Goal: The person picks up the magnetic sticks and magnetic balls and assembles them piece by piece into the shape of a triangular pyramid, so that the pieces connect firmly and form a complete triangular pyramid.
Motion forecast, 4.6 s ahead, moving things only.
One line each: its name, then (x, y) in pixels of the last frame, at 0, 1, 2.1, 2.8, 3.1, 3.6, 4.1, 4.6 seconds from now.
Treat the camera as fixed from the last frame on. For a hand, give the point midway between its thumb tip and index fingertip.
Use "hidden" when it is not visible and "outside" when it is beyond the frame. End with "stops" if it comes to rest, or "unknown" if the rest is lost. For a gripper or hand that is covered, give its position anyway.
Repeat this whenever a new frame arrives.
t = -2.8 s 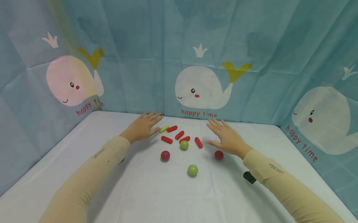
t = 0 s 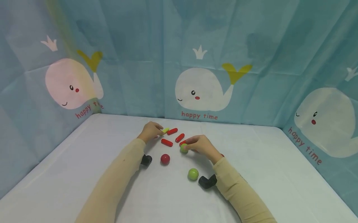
yellow-green magnetic stick: (164, 131) (162, 134) (160, 136) (158, 137) (158, 137) (156, 137) (155, 137) (154, 134)
red magnetic stick: (172, 131) (172, 131) (169, 132) (170, 133) (170, 134) (167, 132) (167, 138) (167, 138)

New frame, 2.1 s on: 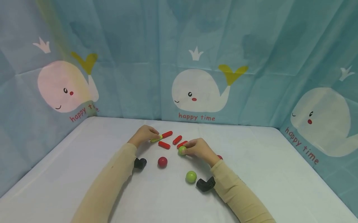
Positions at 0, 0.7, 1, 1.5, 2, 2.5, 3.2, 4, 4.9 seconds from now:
yellow-green magnetic stick: (157, 139) (155, 140) (155, 140) (153, 139) (152, 140) (151, 137) (154, 138) (166, 139) (172, 145)
left hand: (155, 137) (157, 137) (156, 137) (152, 136) (153, 136) (152, 133) (156, 136) (166, 139) (171, 146)

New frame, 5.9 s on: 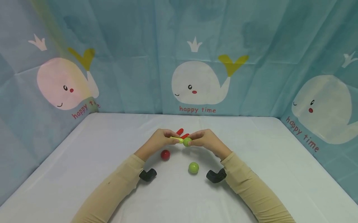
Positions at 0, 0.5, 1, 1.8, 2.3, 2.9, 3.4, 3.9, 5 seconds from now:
red magnetic ball: (165, 155) (165, 155) (165, 155) (165, 155) (165, 155) (165, 155) (165, 156) (166, 152) (167, 141)
left hand: (176, 140) (177, 140) (167, 132) (161, 135) (162, 146) (162, 151) (163, 152) (164, 149) (165, 140)

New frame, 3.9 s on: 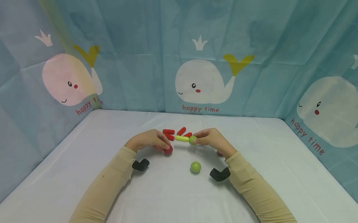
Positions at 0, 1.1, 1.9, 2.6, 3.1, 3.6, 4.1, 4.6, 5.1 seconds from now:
yellow-green magnetic stick: (182, 139) (183, 141) (182, 141) (182, 145) (183, 146) (184, 147) stops
green magnetic ball: (193, 140) (193, 142) (193, 142) (193, 146) (194, 148) (194, 148) (194, 148) (194, 150) (196, 151)
red magnetic ball: (168, 150) (169, 140) (171, 140) (171, 143) (172, 145) stops
left hand: (166, 148) (167, 138) (169, 137) (169, 142) (169, 143) (162, 134) (160, 135) (164, 137) (157, 141)
right hand: (189, 139) (190, 141) (189, 141) (189, 146) (190, 148) (190, 148) (190, 148) (191, 148) (193, 150)

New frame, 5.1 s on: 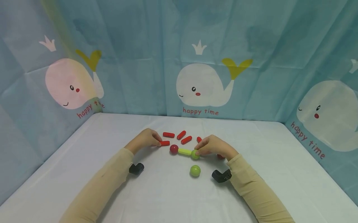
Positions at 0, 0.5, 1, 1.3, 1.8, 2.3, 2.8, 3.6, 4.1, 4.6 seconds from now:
yellow-green magnetic stick: (185, 152) (187, 150) (187, 150) (188, 150) (188, 150) (191, 152) stops
green magnetic ball: (195, 154) (196, 155) (197, 156) (196, 156) (197, 156) (200, 159) stops
red magnetic ball: (174, 149) (177, 146) (177, 146) (177, 145) (178, 145) (182, 146) stops
red magnetic stick: (164, 143) (164, 148) (168, 151) (169, 150) (170, 150) (174, 151) stops
left hand: (157, 144) (157, 151) (161, 152) (162, 152) (164, 152) (167, 152) (169, 150) (187, 163) (193, 170) (191, 174)

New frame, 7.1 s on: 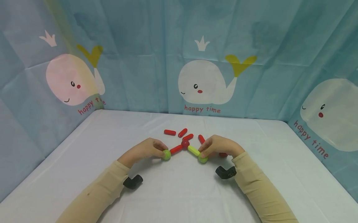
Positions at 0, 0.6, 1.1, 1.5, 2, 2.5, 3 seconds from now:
right hand: (196, 155) (195, 157) (203, 135) (204, 137) (201, 141) (200, 142) (197, 144)

